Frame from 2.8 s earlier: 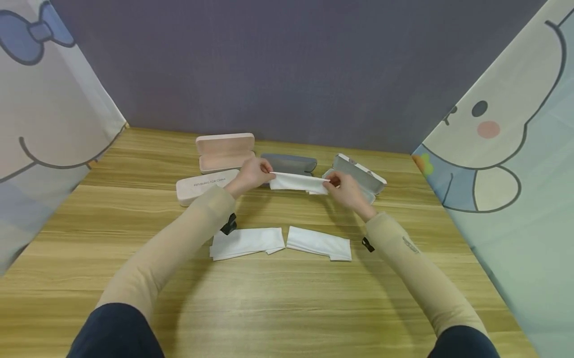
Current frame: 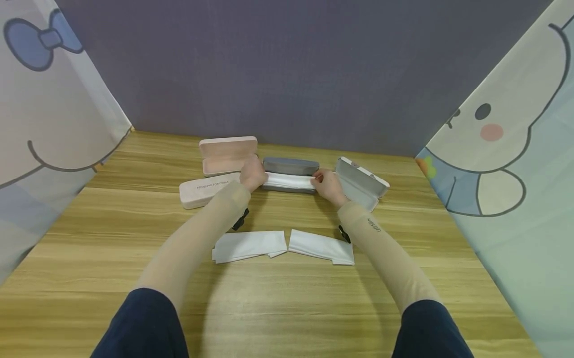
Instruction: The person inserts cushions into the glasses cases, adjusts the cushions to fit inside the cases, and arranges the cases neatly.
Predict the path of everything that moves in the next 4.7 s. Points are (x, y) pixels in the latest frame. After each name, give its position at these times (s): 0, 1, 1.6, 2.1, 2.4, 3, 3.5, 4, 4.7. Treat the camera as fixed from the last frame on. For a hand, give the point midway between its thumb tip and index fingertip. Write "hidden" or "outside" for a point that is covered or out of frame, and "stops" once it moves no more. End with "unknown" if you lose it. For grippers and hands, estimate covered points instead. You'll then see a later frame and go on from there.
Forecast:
left hand: (258, 172) (264, 163) (264, 157) (264, 156) (265, 157) (263, 160) (263, 162) stops
right hand: (312, 178) (316, 170) (315, 166) (316, 166) (315, 167) (315, 169) (317, 171) (313, 175) (312, 179)

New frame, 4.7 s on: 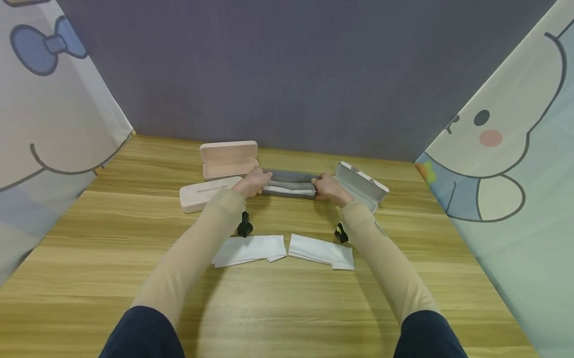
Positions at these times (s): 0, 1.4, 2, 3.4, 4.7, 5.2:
dark gray glasses case: (290, 183) (290, 183) (290, 184) (290, 185) (286, 197) (265, 204)
left hand: (263, 169) (262, 173) (262, 173) (261, 178) (259, 201) (238, 212)
right hand: (312, 183) (313, 185) (313, 186) (313, 190) (309, 197) (289, 202)

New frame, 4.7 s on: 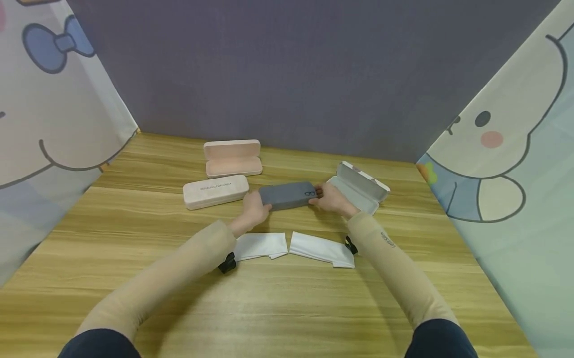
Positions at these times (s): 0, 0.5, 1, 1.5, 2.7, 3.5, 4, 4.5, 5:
dark gray glasses case: (288, 196) (268, 202) (239, 206) (225, 209) (228, 214) stops
left hand: (261, 199) (241, 209) (205, 217) (189, 219) (194, 180) (209, 145) (200, 143) stops
right hand: (310, 196) (290, 200) (261, 208) (246, 210) (250, 181) (255, 150) (254, 149) (259, 143) (257, 145)

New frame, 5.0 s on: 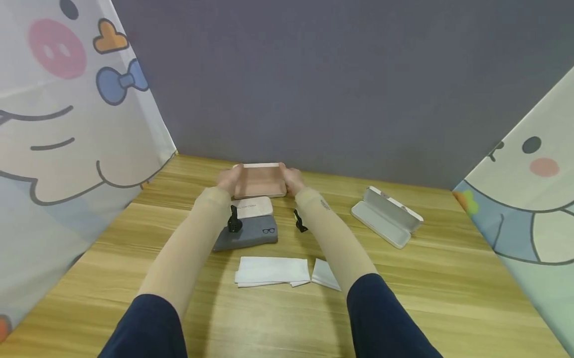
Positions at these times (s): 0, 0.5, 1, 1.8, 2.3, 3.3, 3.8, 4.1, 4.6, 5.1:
pink glasses case: (260, 181) (260, 181) (265, 182) (298, 189) (312, 194) (315, 201) stops
left hand: (230, 167) (229, 168) (235, 172) (274, 174) (291, 177) (294, 183) (300, 174) (323, 187) (339, 230) (333, 253)
right hand: (282, 166) (284, 169) (288, 170) (321, 180) (335, 185) (342, 195) (350, 194) (357, 198) (371, 230) (379, 263)

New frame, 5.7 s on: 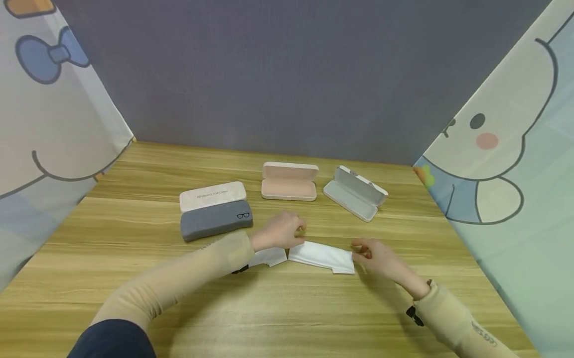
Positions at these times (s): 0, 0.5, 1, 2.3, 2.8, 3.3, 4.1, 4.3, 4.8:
folded white cloth: (322, 257) (322, 257) (322, 256) (320, 252) (318, 233) (311, 212) (298, 188) (294, 186) (290, 186)
left hand: (304, 241) (300, 245) (296, 247) (299, 243) (294, 224) (287, 203) (275, 179) (272, 177) (266, 176)
right hand: (353, 255) (354, 263) (353, 264) (352, 258) (352, 237) (344, 214) (328, 188) (323, 184) (316, 185)

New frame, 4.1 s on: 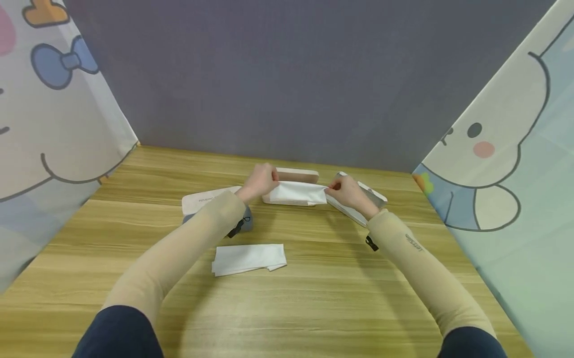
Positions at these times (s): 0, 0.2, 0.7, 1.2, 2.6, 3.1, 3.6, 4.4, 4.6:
left hand: (276, 184) (273, 181) (267, 180) (264, 183) (261, 182) (268, 182) (265, 168) stops
right hand: (327, 192) (323, 189) (316, 190) (314, 192) (316, 194) (314, 187) (316, 176) stops

